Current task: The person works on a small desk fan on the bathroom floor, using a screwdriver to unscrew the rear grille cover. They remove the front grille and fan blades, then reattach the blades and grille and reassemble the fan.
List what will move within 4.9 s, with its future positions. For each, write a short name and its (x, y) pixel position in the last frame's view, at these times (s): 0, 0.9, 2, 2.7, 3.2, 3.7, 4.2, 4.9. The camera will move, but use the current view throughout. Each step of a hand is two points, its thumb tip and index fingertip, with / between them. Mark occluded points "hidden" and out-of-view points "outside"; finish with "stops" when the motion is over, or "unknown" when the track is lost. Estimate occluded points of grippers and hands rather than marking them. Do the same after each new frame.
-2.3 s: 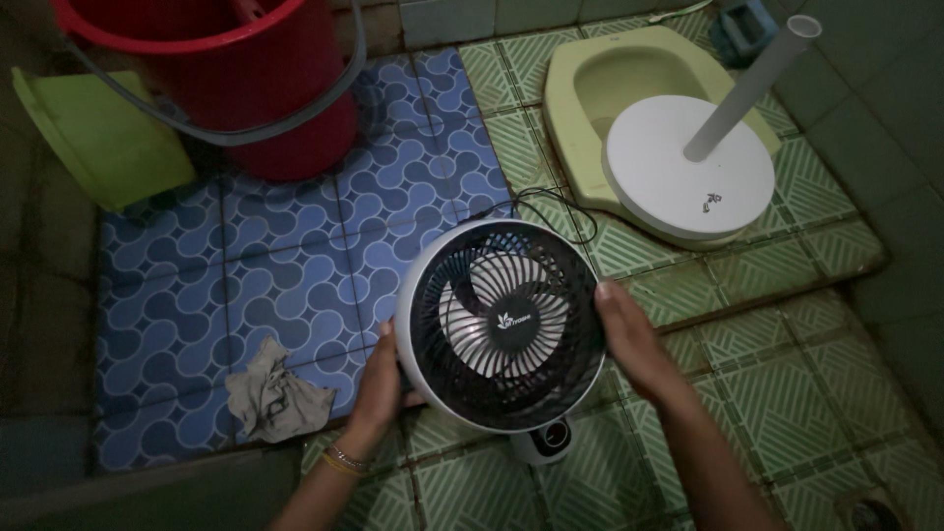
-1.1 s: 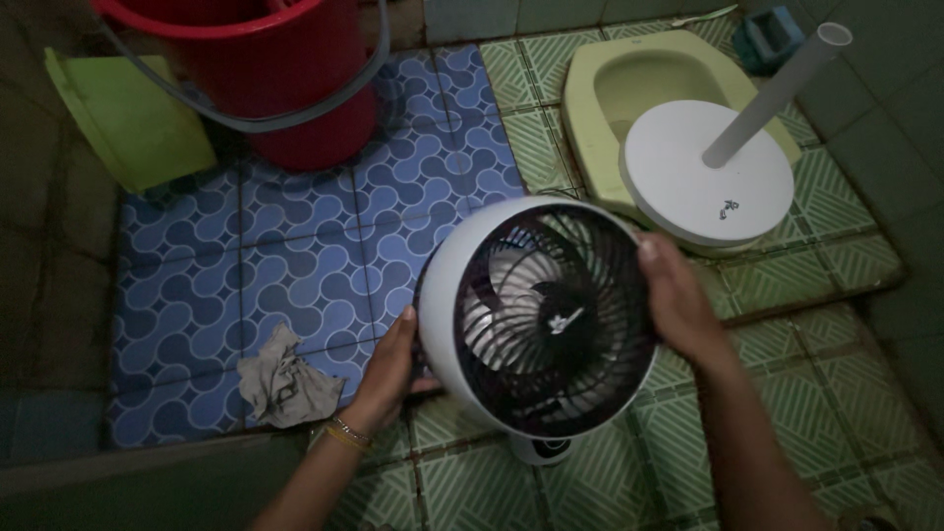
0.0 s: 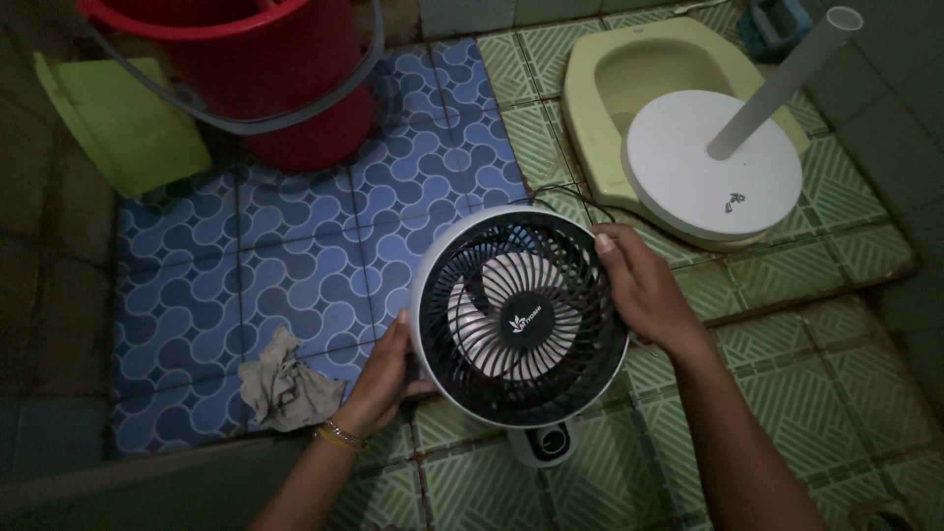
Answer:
black and white desk fan body: (516, 330) (518, 328) (526, 328) (537, 323) (531, 318) (522, 323) (530, 327) (537, 325)
left hand: (403, 314)/(429, 308) (405, 311)/(432, 308) (407, 314)/(444, 320) (465, 315)/(434, 275) (443, 295)/(433, 260) (428, 294)/(430, 262) stops
right hand: (605, 241)/(593, 234) (601, 243)/(592, 240) (611, 244)/(603, 249) (625, 248)/(606, 249) (621, 265)/(607, 247) (613, 285)/(610, 259) (633, 292)/(622, 267) (654, 284)/(631, 259)

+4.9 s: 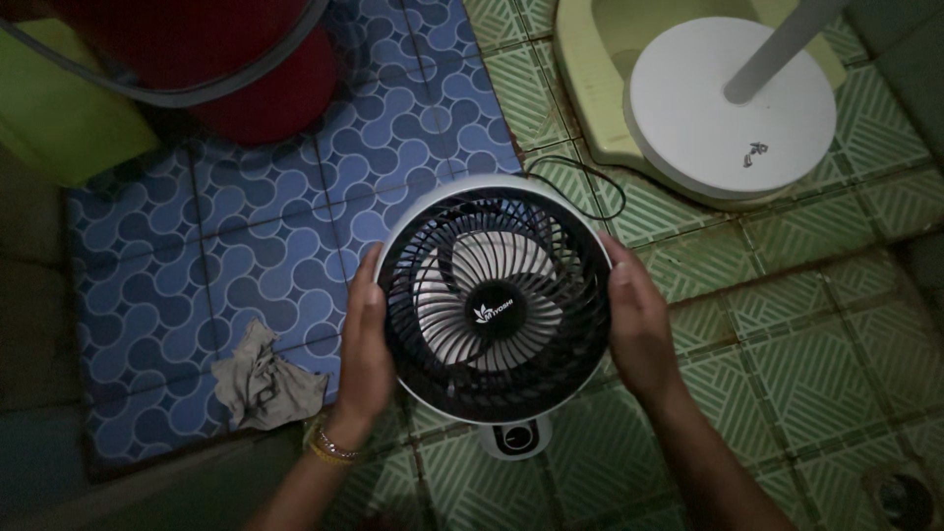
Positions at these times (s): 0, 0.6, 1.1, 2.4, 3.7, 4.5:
black and white desk fan body: (493, 316) (491, 312) (483, 310) (503, 294) (517, 288) (533, 292)
white-rimmed front fan grille: (494, 302) (493, 300) (483, 297) (503, 288) (521, 283) (546, 286)
left hand: (371, 288)/(375, 245) (369, 270)/(380, 235) (360, 258)/(372, 224) (400, 239)/(404, 216) (449, 229)/(431, 202) (471, 228)/(437, 198)
right hand: (620, 265)/(598, 234) (603, 276)/(602, 239) (589, 282)/(597, 239) (589, 290)/(607, 245) (640, 255)/(630, 257) (667, 254)/(641, 256)

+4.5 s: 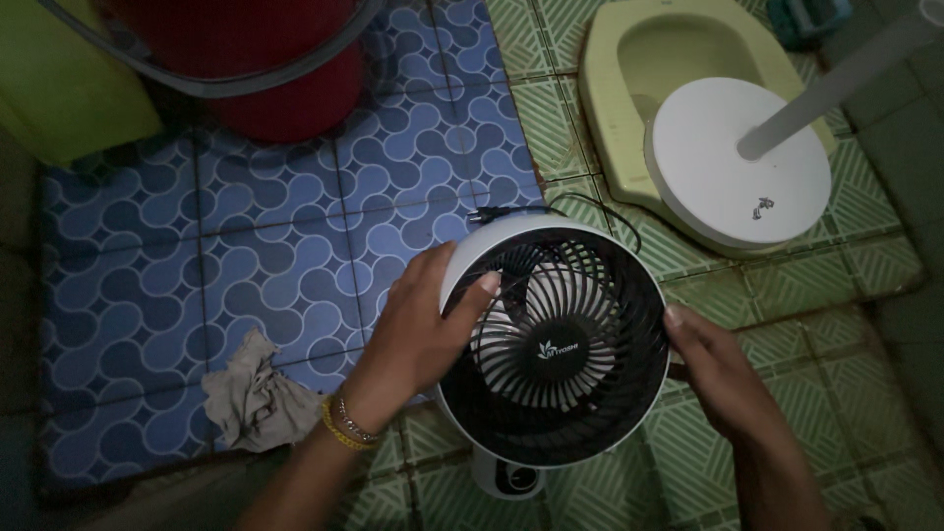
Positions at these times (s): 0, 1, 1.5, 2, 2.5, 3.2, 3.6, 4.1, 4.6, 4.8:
black and white desk fan body: (540, 347) (535, 342) (536, 336) (524, 326) (514, 325) (506, 322) stops
white-rimmed front fan grille: (555, 342) (548, 329) (549, 318) (530, 310) (514, 315) (507, 308) (501, 316) (500, 316) (508, 311) (512, 312)
left hand: (490, 281)/(449, 241) (479, 270)/(451, 244) (477, 255)/(456, 242) (451, 255)/(447, 250) (434, 255)/(428, 237) (425, 251)/(408, 232) (416, 257)/(401, 230) (417, 260)/(402, 225) (426, 254)/(406, 222) (433, 257)/(410, 224)
right hand: (676, 317)/(646, 315) (607, 379)/(608, 351) (641, 362)/(649, 343) (646, 362)/(646, 354) (738, 372)/(749, 352) (623, 295)/(611, 286) (637, 314)/(592, 285) (592, 329)/(580, 289) (606, 318)/(578, 288) (609, 321)/(585, 283)

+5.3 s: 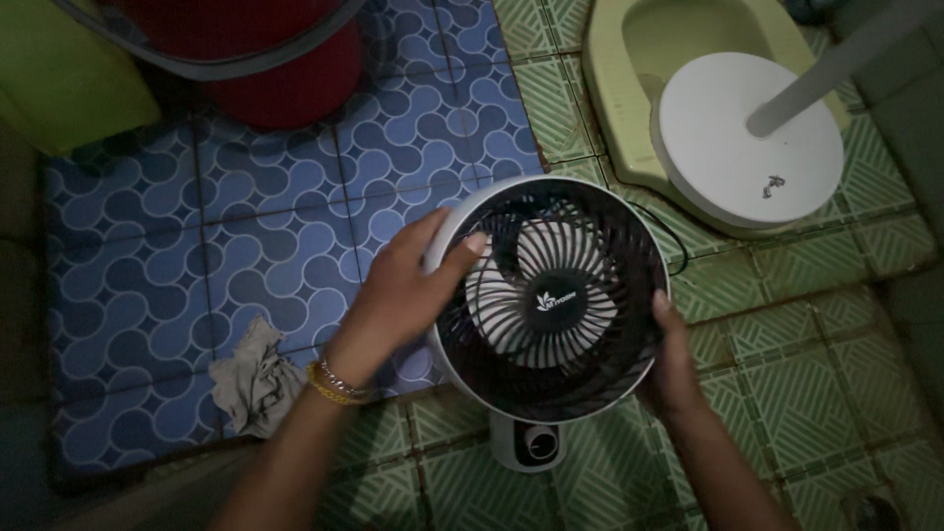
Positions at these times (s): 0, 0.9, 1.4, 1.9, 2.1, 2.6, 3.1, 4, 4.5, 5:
black and white desk fan body: (538, 310) (499, 299) (470, 299) (491, 289) (494, 285) (486, 281) (464, 275) (424, 298) (428, 299) (400, 301)
white-rimmed front fan grille: (550, 298) (492, 280) (449, 264) (485, 206) (499, 194) (492, 189) (456, 194) (360, 281) (353, 273) (300, 265)
flag-patterned screwdriver: hidden hidden hidden (615, 288) (615, 288) (615, 288) (615, 288) (615, 288) (615, 288) (597, 279)
left hand: (477, 246)/(462, 224) (416, 254)/(418, 227) (358, 245)/(390, 247) (404, 204)/(367, 183) (430, 166)/(384, 152) (420, 141)/(416, 152) (364, 168)/(365, 168) (279, 251)/(255, 230) (419, 378)/(323, 248) (375, 353)/(253, 225)
right hand: (659, 294)/(614, 280) (602, 279)/(600, 243) (543, 244)/(564, 206) (588, 148)/(562, 172) (608, 130)/(563, 172) (602, 115)/(565, 158) (568, 159)/(551, 164) (431, 393)/(435, 318) (439, 386)/(439, 303) (558, 269)/(570, 245)

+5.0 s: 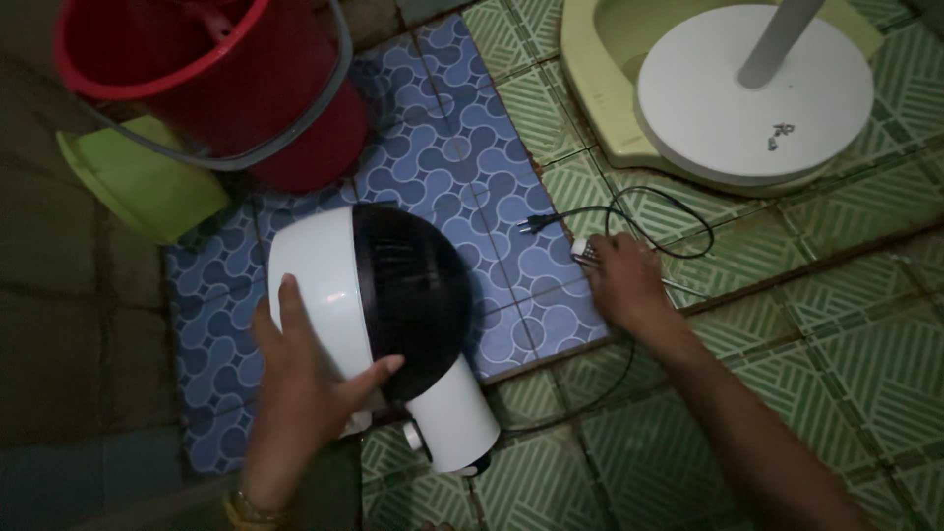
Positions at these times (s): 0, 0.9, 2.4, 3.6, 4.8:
black and white desk fan body: (409, 317) (375, 311) (348, 307) (348, 301) (367, 303)
white-rimmed front fan grille: (319, 299) (269, 290) (240, 281) (236, 275) (259, 285)
flag-patterned screwdriver: (619, 267) (456, 283) (394, 343) (400, 344) (547, 292)
left hand: (395, 365)/(277, 274) (312, 347)/(233, 272) (259, 329)/(215, 268) (265, 324)/(214, 265) (313, 331)/(234, 273)
right hand: (582, 264)/(590, 239) (491, 282)/(512, 261) (414, 367)/(439, 326) (419, 368)/(444, 328) (543, 261)/(577, 247)

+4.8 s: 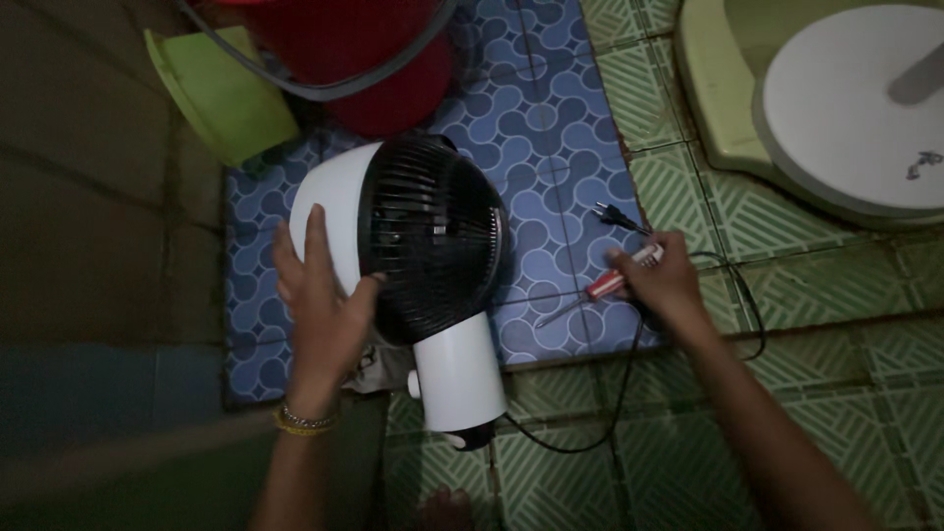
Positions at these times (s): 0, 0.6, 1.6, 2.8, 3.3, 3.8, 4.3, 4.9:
black and white desk fan body: (434, 263) (442, 264) (556, 240) (550, 272) (549, 277) (551, 289) (553, 291) (546, 284)
white-rimmed front fan grille: (330, 224) (330, 229) (414, 242) (403, 241) stops
flag-patterned screwdriver: (608, 283) (597, 266) hidden hidden hidden hidden (694, 227) (688, 425)
left hand: (377, 280)/(312, 208) (390, 283)/(307, 213) (377, 274)/(363, 248) (427, 253)/(465, 241) (439, 256)/(471, 255) (440, 248)/(477, 248) (437, 250)/(464, 257) (439, 235)/(452, 262)
right hand: (610, 251)/(647, 243) (447, 372)/(445, 325) (598, 390)/(654, 285) (609, 386)/(649, 294) (608, 397)/(639, 293) (658, 260)/(660, 233) (703, 243)/(722, 213) (730, 461)/(730, 416)

